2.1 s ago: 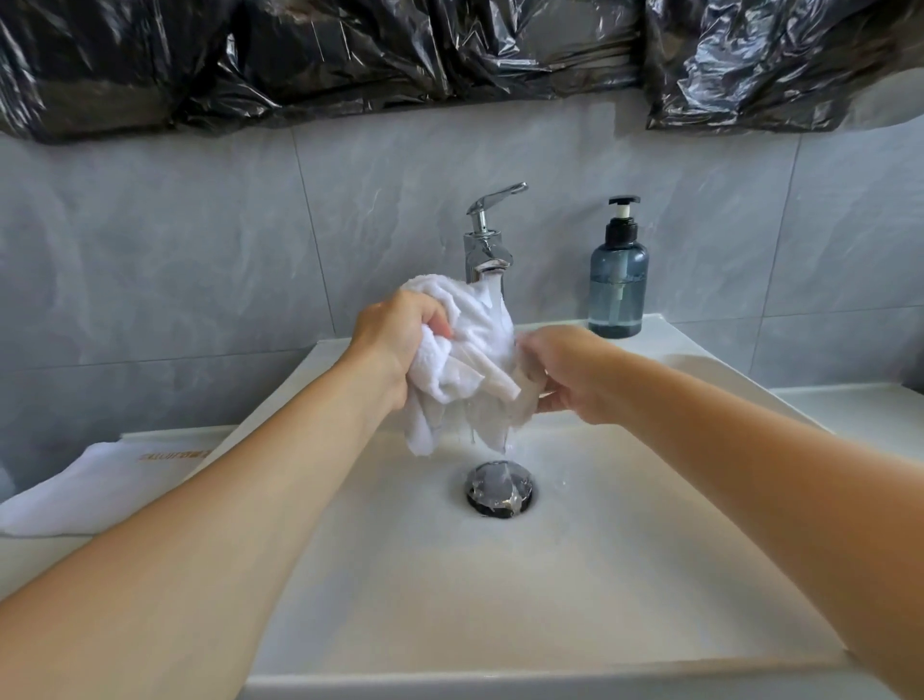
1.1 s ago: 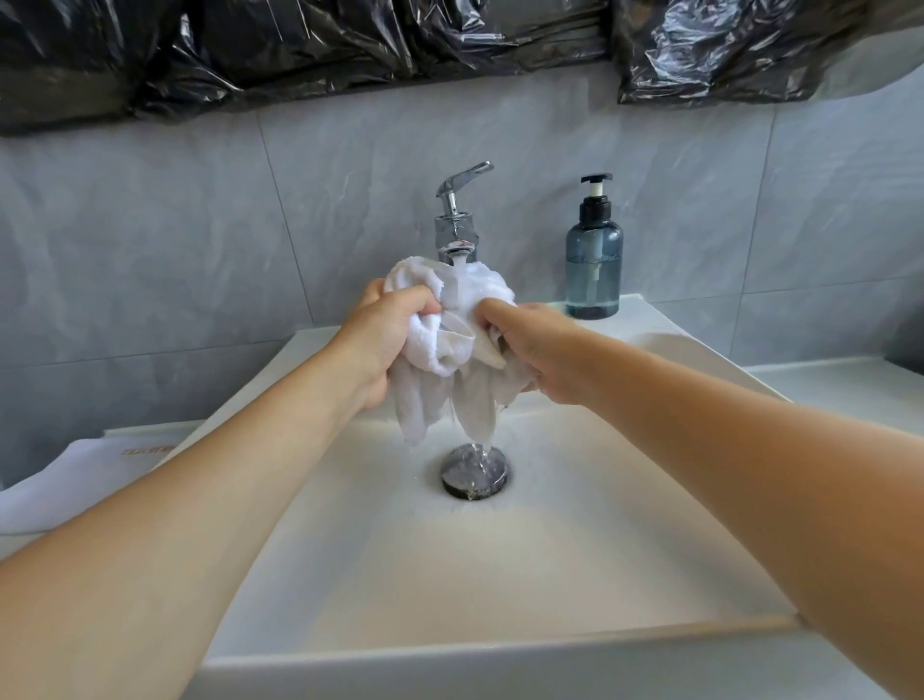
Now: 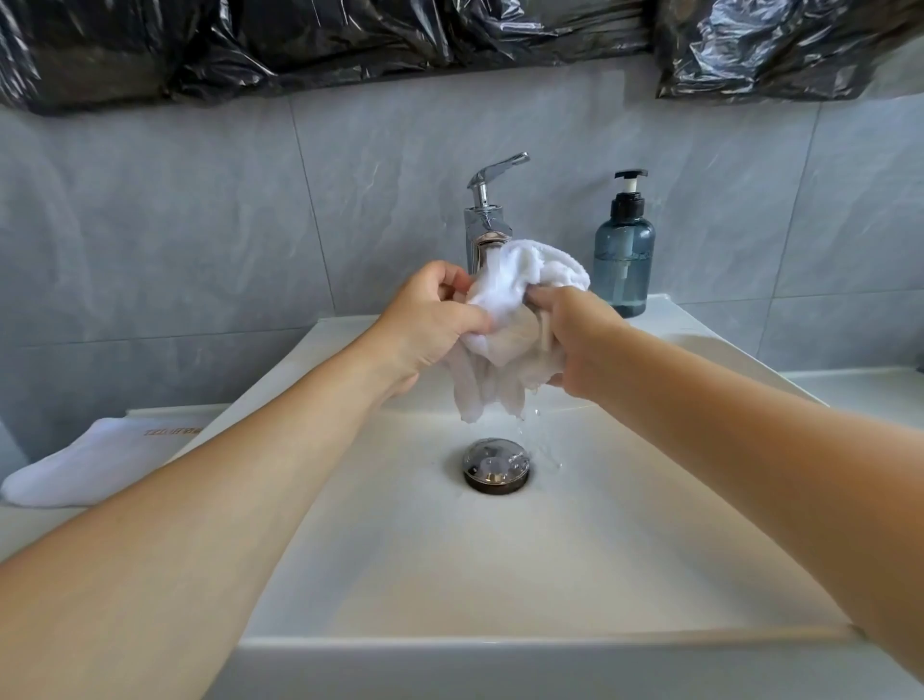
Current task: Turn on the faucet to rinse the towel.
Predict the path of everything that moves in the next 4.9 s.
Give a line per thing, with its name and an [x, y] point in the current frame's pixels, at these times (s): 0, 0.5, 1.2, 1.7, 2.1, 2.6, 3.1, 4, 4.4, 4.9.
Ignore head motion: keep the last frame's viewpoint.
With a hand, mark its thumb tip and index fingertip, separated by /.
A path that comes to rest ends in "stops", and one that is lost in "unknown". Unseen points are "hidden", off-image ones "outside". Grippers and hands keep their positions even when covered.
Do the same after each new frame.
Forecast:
white wet towel: [513, 325] [508, 337] [507, 332] [500, 336] [493, 342] [506, 343] [506, 338] [515, 332] [486, 357] [492, 360]
left hand: [494, 326]/[480, 293] [486, 329]/[496, 301] [519, 343]/[503, 287] [482, 325]/[498, 297] [493, 286]/[500, 286] [486, 313]/[482, 285] [476, 310]/[486, 289] [481, 287]/[516, 301] [467, 291]/[464, 305] [479, 284]/[458, 293]
right hand: [519, 297]/[517, 302] [522, 267]/[508, 313] [551, 286]/[554, 303] [536, 280]/[526, 312] [550, 333]/[527, 329] [541, 303]/[528, 306] [547, 283]/[527, 315] [561, 281]/[542, 287] [537, 316]/[525, 318] [484, 348]/[483, 306]

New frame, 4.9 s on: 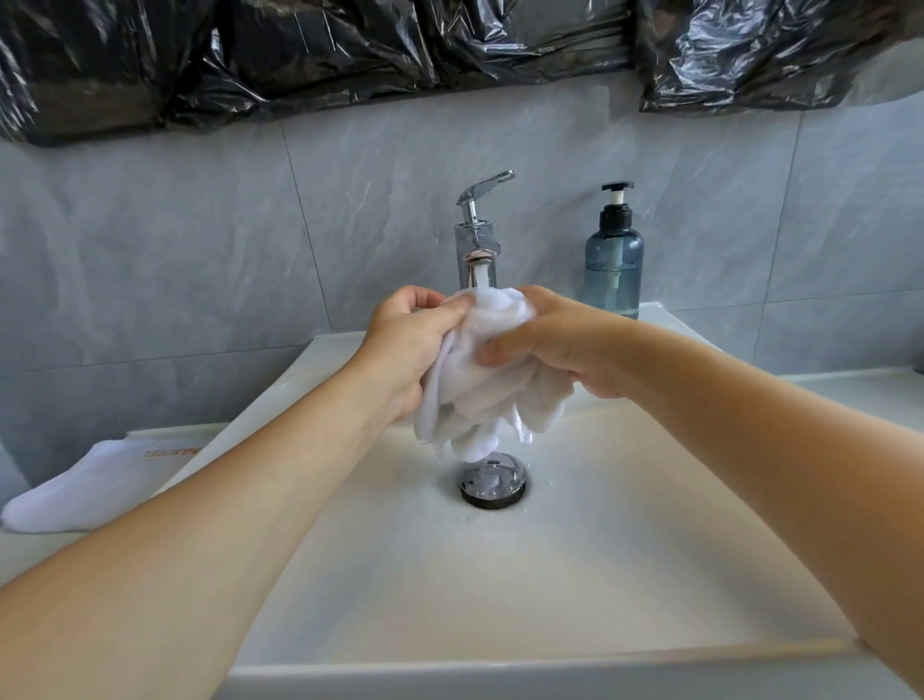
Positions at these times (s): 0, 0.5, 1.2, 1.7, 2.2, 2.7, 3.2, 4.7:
white wet towel: [484, 375] [518, 353] [489, 358] [495, 358] [498, 348] [484, 344] [483, 346] [480, 393]
left hand: [469, 300]/[449, 309] [496, 357]/[517, 319] [481, 330]/[453, 314] [456, 342]/[474, 305] [441, 302]/[444, 305] [387, 297]/[417, 308] [423, 318]/[409, 316] [461, 285]/[460, 325]
right hand: [475, 364]/[474, 321] [536, 304]/[539, 307] [541, 312]/[514, 285] [524, 330]/[514, 325] [559, 331]/[558, 312] [560, 332]/[561, 316] [567, 326]/[552, 305] [537, 337]/[532, 336]

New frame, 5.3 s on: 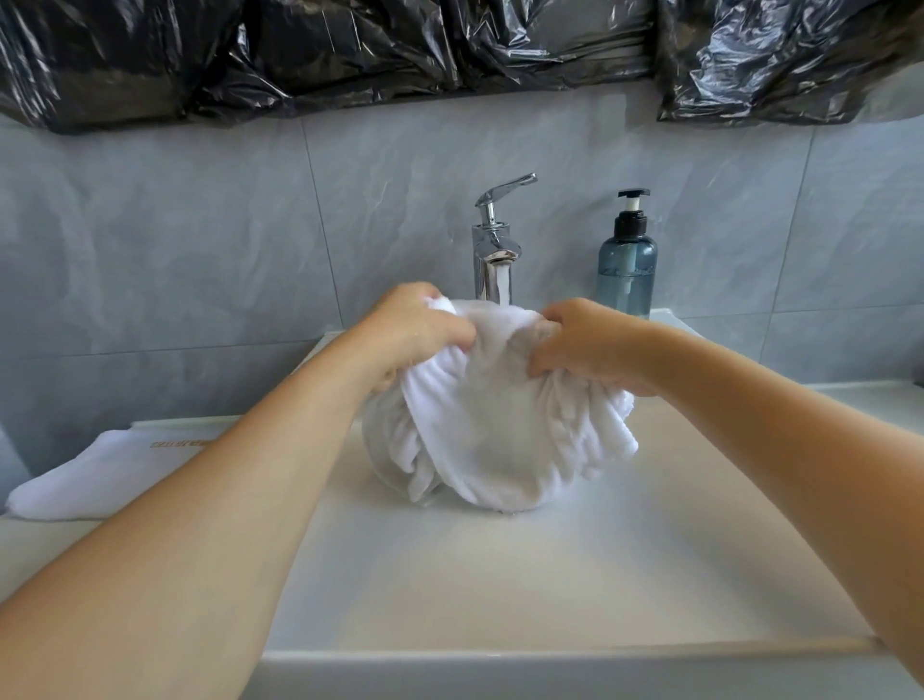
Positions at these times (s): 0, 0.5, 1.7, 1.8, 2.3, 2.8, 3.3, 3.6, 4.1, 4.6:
white wet towel: [494, 407] [484, 393] [504, 433] [491, 437] [488, 468] [466, 406] [457, 404] [460, 409] [460, 410] [469, 412]
left hand: [472, 344]/[450, 333] [436, 280]/[411, 269] [463, 425]/[439, 397] [416, 408]/[410, 387] [452, 500]/[451, 480] [451, 387]/[432, 384] [448, 366]/[436, 364] [438, 368]/[426, 356] [465, 318]/[442, 316] [487, 339]/[482, 354]
right hand: [522, 368]/[516, 352] [518, 376]/[505, 361] [523, 342]/[516, 351] [521, 352]/[507, 358] [533, 433]/[537, 419] [553, 389]/[544, 385] [565, 426]/[548, 407] [545, 399]/[541, 379] [526, 351]/[565, 343] [538, 322]/[561, 307]

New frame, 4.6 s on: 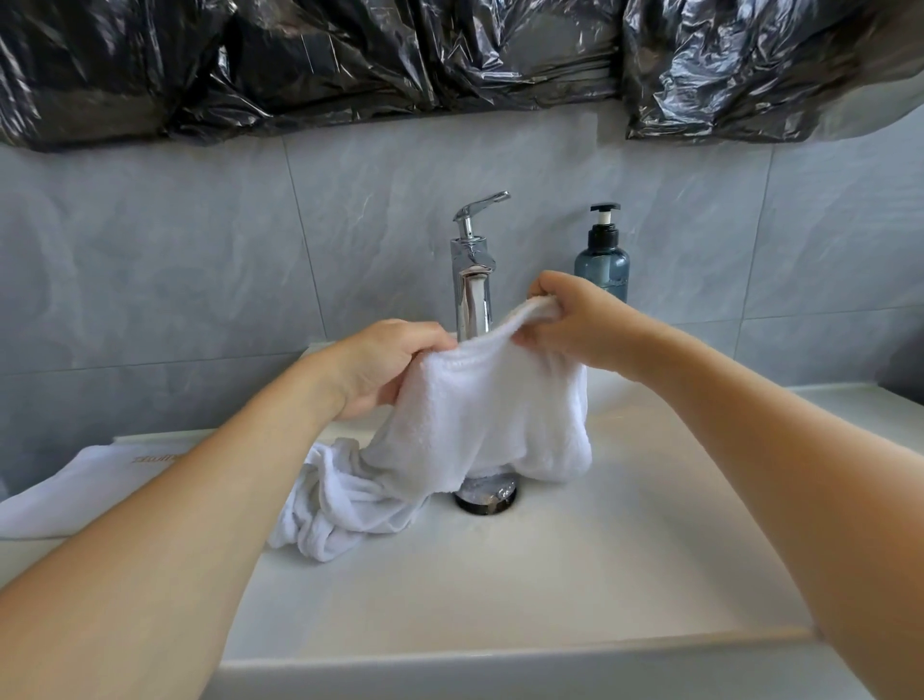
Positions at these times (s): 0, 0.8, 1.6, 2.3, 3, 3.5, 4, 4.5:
white wet towel: [448, 421] [437, 413] [451, 409] [456, 420] [466, 469] [470, 423] [488, 393] [480, 375]
left hand: [464, 351]/[460, 366] [432, 308]/[414, 310] [448, 340]/[444, 340] [471, 357]/[449, 323] [405, 522]/[416, 466] [393, 418]/[387, 414] [418, 380]/[419, 367] [412, 355]/[436, 315]
right hand: [514, 333]/[535, 318] [542, 415]/[551, 402] [518, 291]/[520, 323] [552, 286]/[563, 306] [542, 521]/[529, 427] [535, 384]/[530, 379] [541, 343]/[541, 339] [515, 376]/[509, 375]

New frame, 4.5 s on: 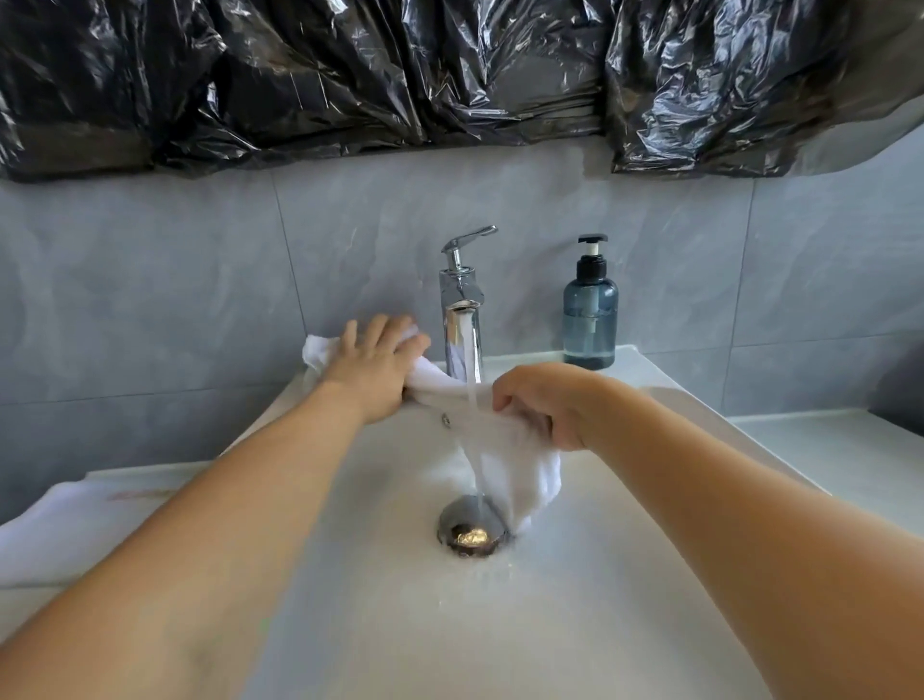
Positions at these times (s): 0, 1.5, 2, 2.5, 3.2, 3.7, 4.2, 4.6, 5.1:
white wet towel: [469, 407] [431, 427] [441, 429] [463, 436] [475, 413] [488, 422] [484, 424] [467, 429] [442, 416]
left hand: [400, 386]/[424, 345] [433, 403]/[440, 411] [414, 379]/[402, 379] [438, 432]/[432, 379] [449, 424]/[469, 411] [459, 387]/[504, 400] [447, 361]/[485, 388] [472, 404]/[461, 391] [403, 386]/[405, 392]
right hand: [504, 410]/[498, 409] [548, 422]/[545, 430] [491, 460]/[515, 465] [540, 386]/[533, 398] [557, 351]/[543, 356] [566, 351]/[563, 371] [560, 364]/[557, 375] [536, 391]/[537, 389] [489, 426]/[484, 412]

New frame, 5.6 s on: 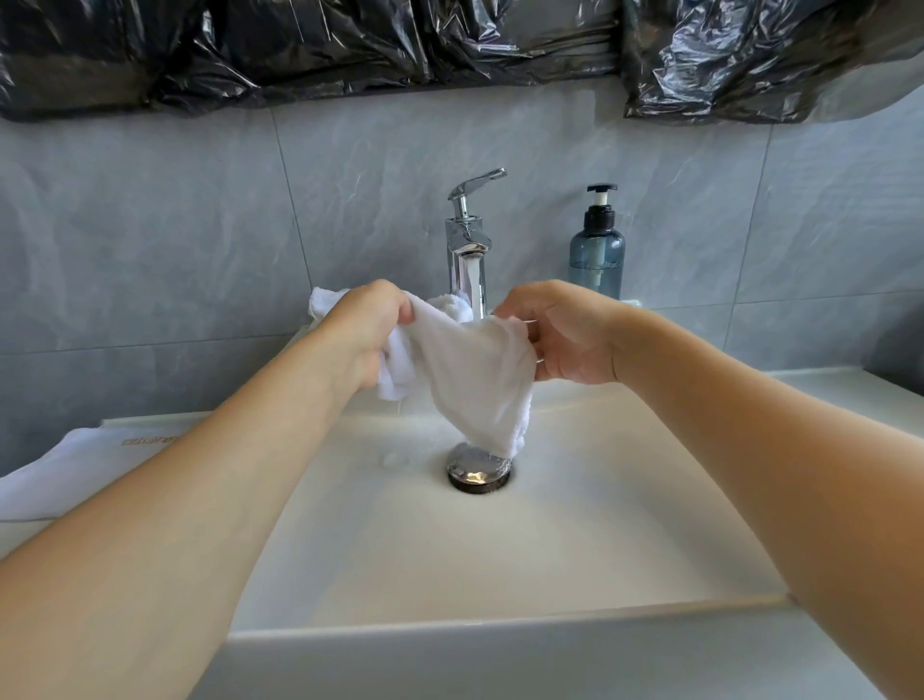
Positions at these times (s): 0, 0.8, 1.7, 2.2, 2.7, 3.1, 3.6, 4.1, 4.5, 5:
white wet towel: [448, 358] [465, 351] [468, 359] [462, 362] [465, 376] [473, 371] [480, 361] [467, 357] [461, 362] [460, 366]
left hand: [409, 316]/[404, 303] [382, 311]/[381, 289] [462, 387]/[459, 355] [442, 338]/[451, 325] [436, 352]/[461, 335] [437, 359]/[474, 327] [452, 359]/[472, 328] [460, 378]/[457, 335] [451, 373]/[440, 360] [432, 354]/[434, 343]
right hand: [493, 324]/[483, 328] [501, 376]/[514, 367] [501, 310]/[499, 313] [505, 334]/[511, 345] [530, 362]/[501, 354] [488, 364]/[509, 349] [518, 345]/[510, 336] [530, 330]/[491, 340] [526, 341]/[497, 348] [461, 397]/[476, 378]

